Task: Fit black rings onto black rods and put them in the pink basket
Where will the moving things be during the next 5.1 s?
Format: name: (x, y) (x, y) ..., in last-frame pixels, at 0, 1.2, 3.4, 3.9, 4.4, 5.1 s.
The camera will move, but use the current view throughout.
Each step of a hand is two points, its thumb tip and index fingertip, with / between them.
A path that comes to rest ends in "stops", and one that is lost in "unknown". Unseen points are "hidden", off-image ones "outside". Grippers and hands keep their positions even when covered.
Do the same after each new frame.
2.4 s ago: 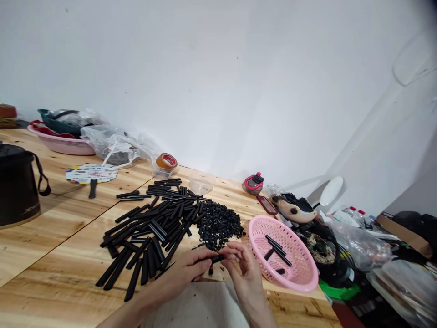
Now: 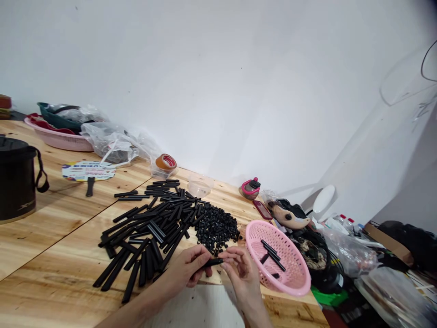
black rod: (210, 263) (210, 266) (235, 277) (228, 274) (221, 272) (219, 269)
right hand: (224, 263)/(228, 252) (223, 269)/(223, 262) (238, 288)/(234, 270) (224, 288)/(220, 276) (227, 278)/(224, 276) (232, 272)/(225, 267)

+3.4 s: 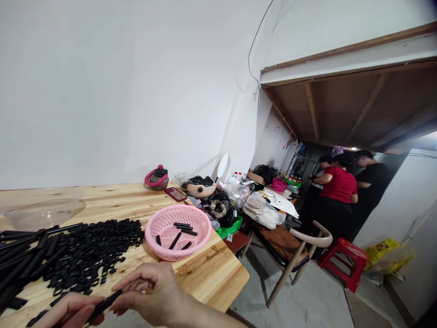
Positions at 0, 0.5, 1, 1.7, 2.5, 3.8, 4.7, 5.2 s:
black rod: (104, 304) (92, 310) (81, 317) (78, 315) (72, 323) outside outside outside
right hand: (100, 318)/(110, 294) (100, 325)/(93, 316) (99, 312)/(94, 314) (107, 299)/(90, 304) (95, 314)/(93, 312) (90, 325)/(102, 318) outside/(94, 327) (85, 326)/(96, 324)

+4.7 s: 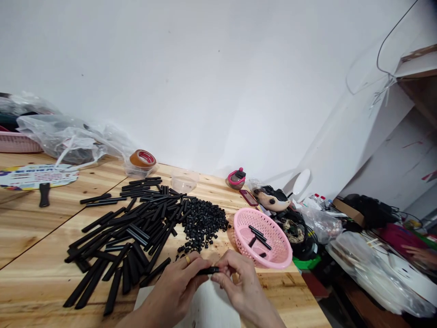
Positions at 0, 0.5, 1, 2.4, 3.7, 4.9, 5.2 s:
black rod: (207, 271) (208, 268) (205, 265) (202, 266) (200, 268) (200, 268) (201, 262)
left hand: (202, 275)/(214, 268) (202, 272)/(215, 264) (203, 269)/(213, 258) (205, 270)/(210, 268) (208, 271)/(209, 269) (202, 269)/(206, 271) (203, 264)/(208, 264)
right hand: (213, 274)/(219, 278) (215, 272)/(220, 276) (212, 263)/(214, 270) (214, 269)/(216, 264) (216, 272)/(211, 271) (211, 271)/(215, 265) (214, 262)/(212, 259)

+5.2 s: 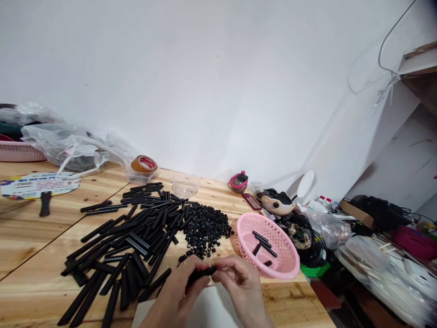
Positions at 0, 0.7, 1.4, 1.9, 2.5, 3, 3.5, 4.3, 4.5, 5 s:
black rod: (203, 272) (202, 260) (208, 265) (208, 275) (207, 279) (202, 285) (262, 233) (266, 258) stops
black rod: (155, 284) (155, 284) (155, 284) (155, 284) (155, 284) (155, 284) (155, 284) (185, 261) (188, 259) (198, 257)
left hand: (205, 275)/(210, 274) (214, 267)/(212, 262) (220, 288)/(223, 290) (225, 281)/(217, 289) (222, 296)/(222, 305) (212, 305)/(217, 313) (178, 259)/(179, 256) (194, 262)/(194, 258) (201, 255)/(200, 252) (201, 257)/(202, 256)
right hand: (216, 272)/(214, 269) (220, 274)/(220, 272) (216, 288)/(214, 272) (229, 276)/(217, 272) (216, 291)/(214, 282) (211, 301)/(207, 295) (267, 239)/(263, 228) (212, 264)/(210, 270) (215, 272)/(214, 273) (216, 261)/(211, 260)

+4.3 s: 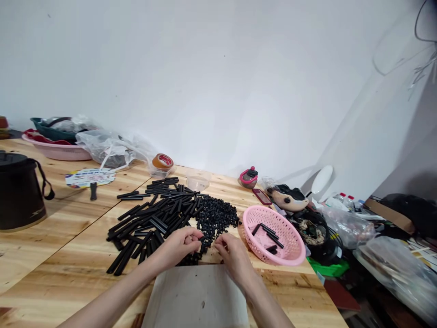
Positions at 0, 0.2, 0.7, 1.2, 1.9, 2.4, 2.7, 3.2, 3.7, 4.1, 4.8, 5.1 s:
black rod: (195, 240) (197, 237) (203, 235) (205, 240) (204, 238) (207, 239) (207, 241) (206, 242) (202, 240) stops
small black ring: hidden hidden (218, 238) (220, 238) (213, 242) (217, 242) (216, 244) (216, 245) (218, 244) (217, 244) stops
left hand: (201, 241)/(202, 239) (208, 235)/(207, 234) (207, 237)/(209, 237) (213, 244)/(216, 244) (213, 246)/(215, 243) (211, 241)/(211, 246) (211, 238)/(210, 248) (211, 238)/(208, 248) (211, 243)/(210, 246) (211, 242)/(209, 247) stops
right hand: (218, 245)/(216, 250) (221, 252)/(219, 253) (221, 243)/(217, 241) (224, 239)/(223, 236) (217, 247)/(217, 242) (217, 248)/(217, 240) (218, 249)/(216, 243) (216, 248)/(216, 242) (219, 248)/(218, 240) (218, 248)/(218, 240) (218, 250)/(217, 244) (215, 251)/(216, 245)

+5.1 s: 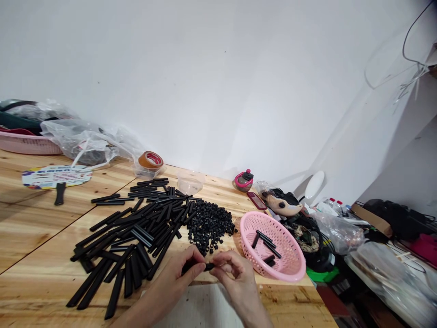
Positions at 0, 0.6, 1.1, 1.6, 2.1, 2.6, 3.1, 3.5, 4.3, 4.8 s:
black rod: (199, 267) (199, 289) (198, 269) (212, 276) (204, 291) (208, 286) (216, 274) (213, 297) (280, 271) (280, 271)
black rod: hidden hidden hidden hidden hidden hidden hidden hidden (178, 224) (202, 245)
small black ring: (212, 266) (210, 293) (209, 273) hidden hidden hidden hidden hidden hidden hidden
left hand: (206, 262)/(203, 270) (210, 291)/(204, 295) (207, 270)/(203, 269) (226, 286)/(217, 293) (209, 304)/(202, 316) (214, 301)/(204, 305) (227, 271)/(220, 285) (227, 302)/(219, 304) (177, 235)/(176, 231) (204, 248)/(203, 248)
right hand: (212, 272)/(213, 263) (207, 304)/(214, 290) (208, 283)/(211, 272) (215, 280)/(216, 269) (211, 302)/(208, 300) (212, 290)/(211, 293) (233, 295)/(224, 287) (216, 322)/(216, 311) (209, 257)/(198, 254) (217, 252)/(212, 248)

